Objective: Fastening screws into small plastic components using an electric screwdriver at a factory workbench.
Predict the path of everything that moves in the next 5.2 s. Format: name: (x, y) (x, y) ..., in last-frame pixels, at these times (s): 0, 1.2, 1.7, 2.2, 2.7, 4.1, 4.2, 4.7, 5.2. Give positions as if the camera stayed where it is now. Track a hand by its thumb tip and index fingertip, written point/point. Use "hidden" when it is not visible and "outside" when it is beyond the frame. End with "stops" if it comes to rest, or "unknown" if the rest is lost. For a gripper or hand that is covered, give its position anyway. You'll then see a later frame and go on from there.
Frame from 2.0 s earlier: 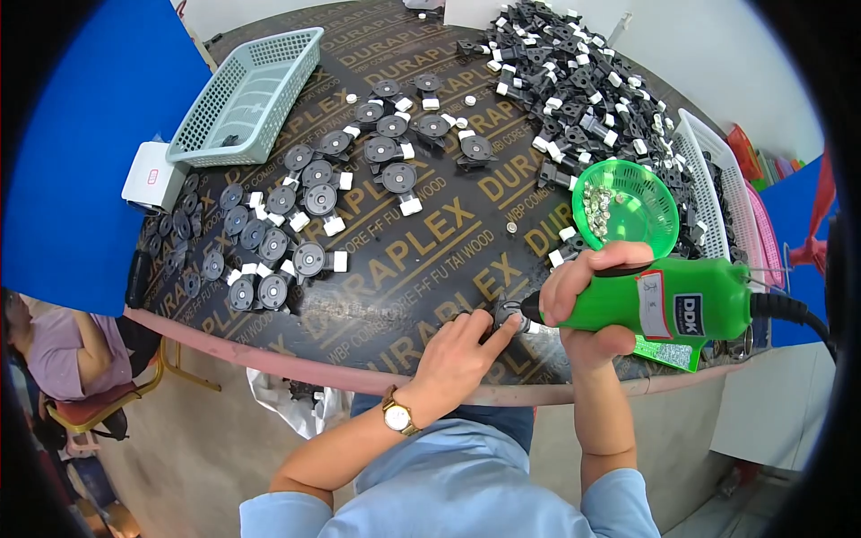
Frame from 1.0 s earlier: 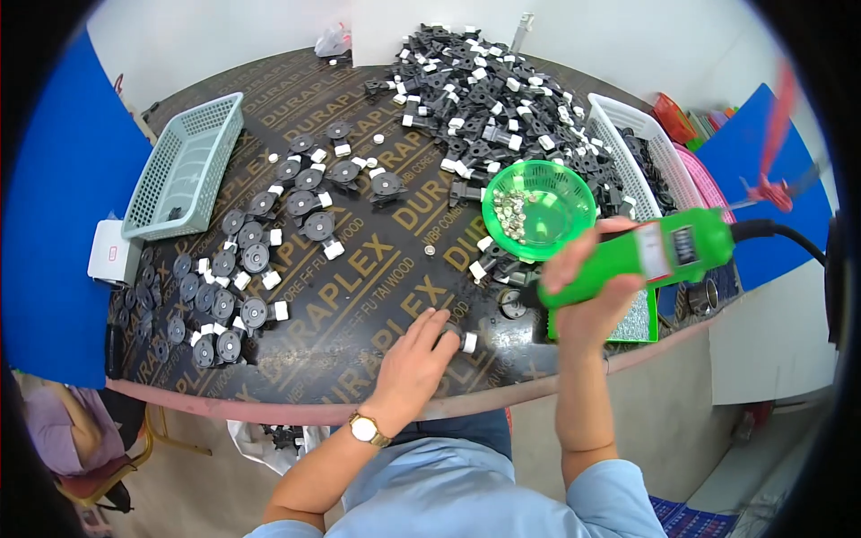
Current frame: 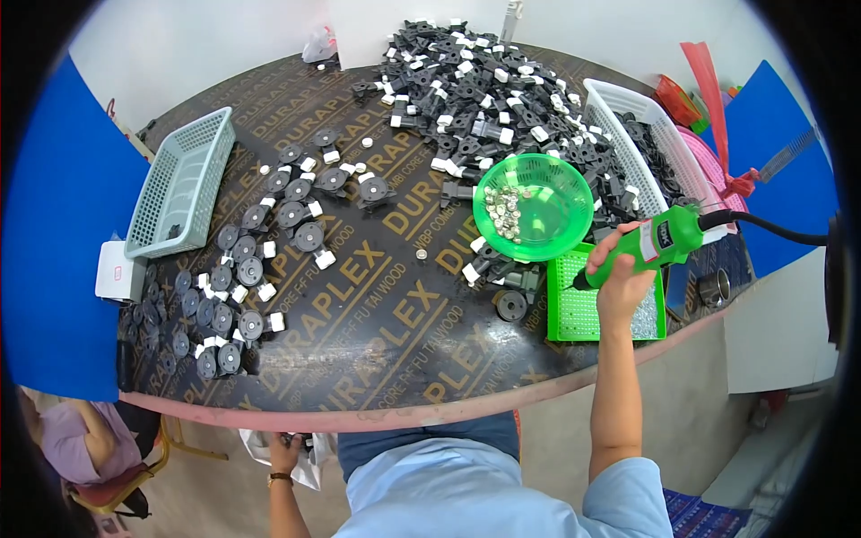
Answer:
green electric screwdriver: (644, 246) (533, 265) (507, 263) (457, 217) (666, 256) (673, 273) (617, 260) (493, 241) (553, 280)
black round plastic component with white tab: (374, 190) (427, 321) (428, 320) (430, 319) (425, 323) (423, 314) (430, 309) stops
left hand: (298, 435)/(286, 426) (430, 345)/(429, 328) unknown
right hand: (634, 258)/(625, 226) (508, 314)/(484, 227) (451, 323)/(447, 232) (370, 282)/(413, 227) (667, 274)/(634, 218) (683, 285)/(655, 227) (633, 290)/(584, 215) (445, 296)/(441, 219) (576, 335)/(506, 230)

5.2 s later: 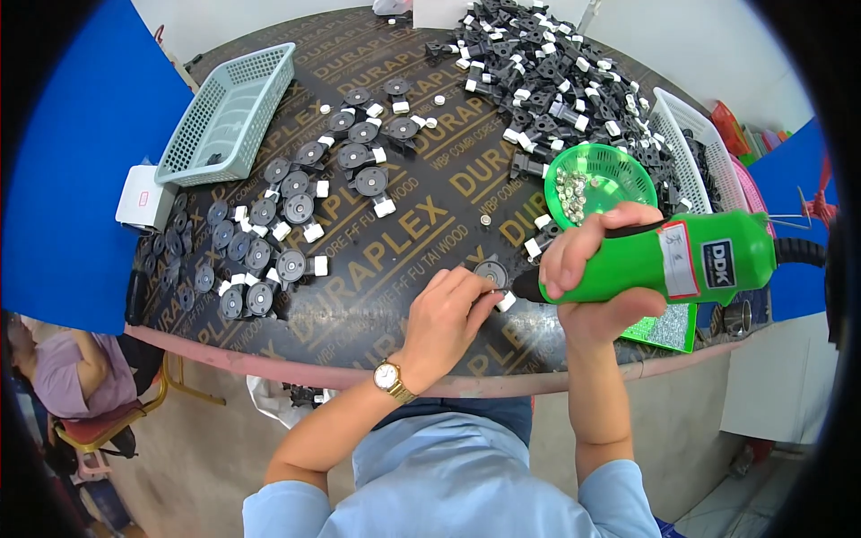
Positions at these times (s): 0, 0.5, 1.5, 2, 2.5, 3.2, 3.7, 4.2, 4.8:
green electric screwdriver: (651, 261) (670, 270) (591, 205) (616, 220) (719, 280) (704, 267) (655, 271) (622, 272) (610, 237)
black round plastic component with white tab: (491, 277) (491, 277) (491, 278) (496, 281) (493, 294) (499, 303) (502, 302) stops
left hand: (495, 304)/(490, 291) (499, 307)/(497, 300) (495, 300)/(484, 265) (502, 300)/(492, 267) (472, 314)/(501, 284) (484, 325)/(502, 310) (479, 325)/(504, 310) (483, 331)/(507, 309) (485, 334)/(513, 316)
right hand: (671, 314)/(606, 205) (701, 339)/(635, 222) (531, 245)/(534, 184) (569, 253)/(570, 186) (721, 295)/(704, 252) (698, 281)/(684, 242) (661, 322)/(614, 222) (585, 328)/(572, 230) (532, 261)/(558, 221)

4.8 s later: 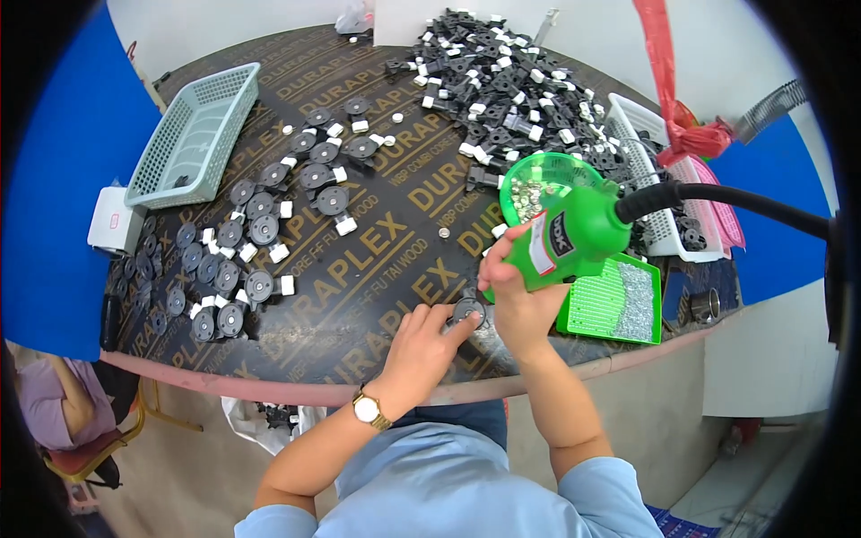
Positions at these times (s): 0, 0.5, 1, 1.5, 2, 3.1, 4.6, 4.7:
green electric screwdriver: (562, 239) (680, 275) (661, 271) (673, 282) (666, 321) (557, 275) (609, 308) (610, 308)
black round plastic component with white tab: (468, 313) (357, 432) hidden hidden hidden hidden hidden hidden
black round plastic component with white tab: (230, 319) (230, 319) (230, 319) (230, 319) (373, 358) (457, 320) (464, 324) (464, 324)
left hand: (450, 342)/(476, 323) (355, 437)/(361, 421) (270, 428)/(263, 420) (249, 350)/(231, 329) (377, 384)/(378, 352) (454, 350)/(468, 323) (461, 339)/(458, 334) (460, 339)/(458, 335)
right hand: (487, 267)/(512, 228) (681, 296)/(662, 244) (655, 287)/(639, 245) (673, 292)/(660, 248) (697, 367)/(656, 269) (526, 326)/(506, 244) (612, 376)/(558, 267) (613, 376)/(559, 267)

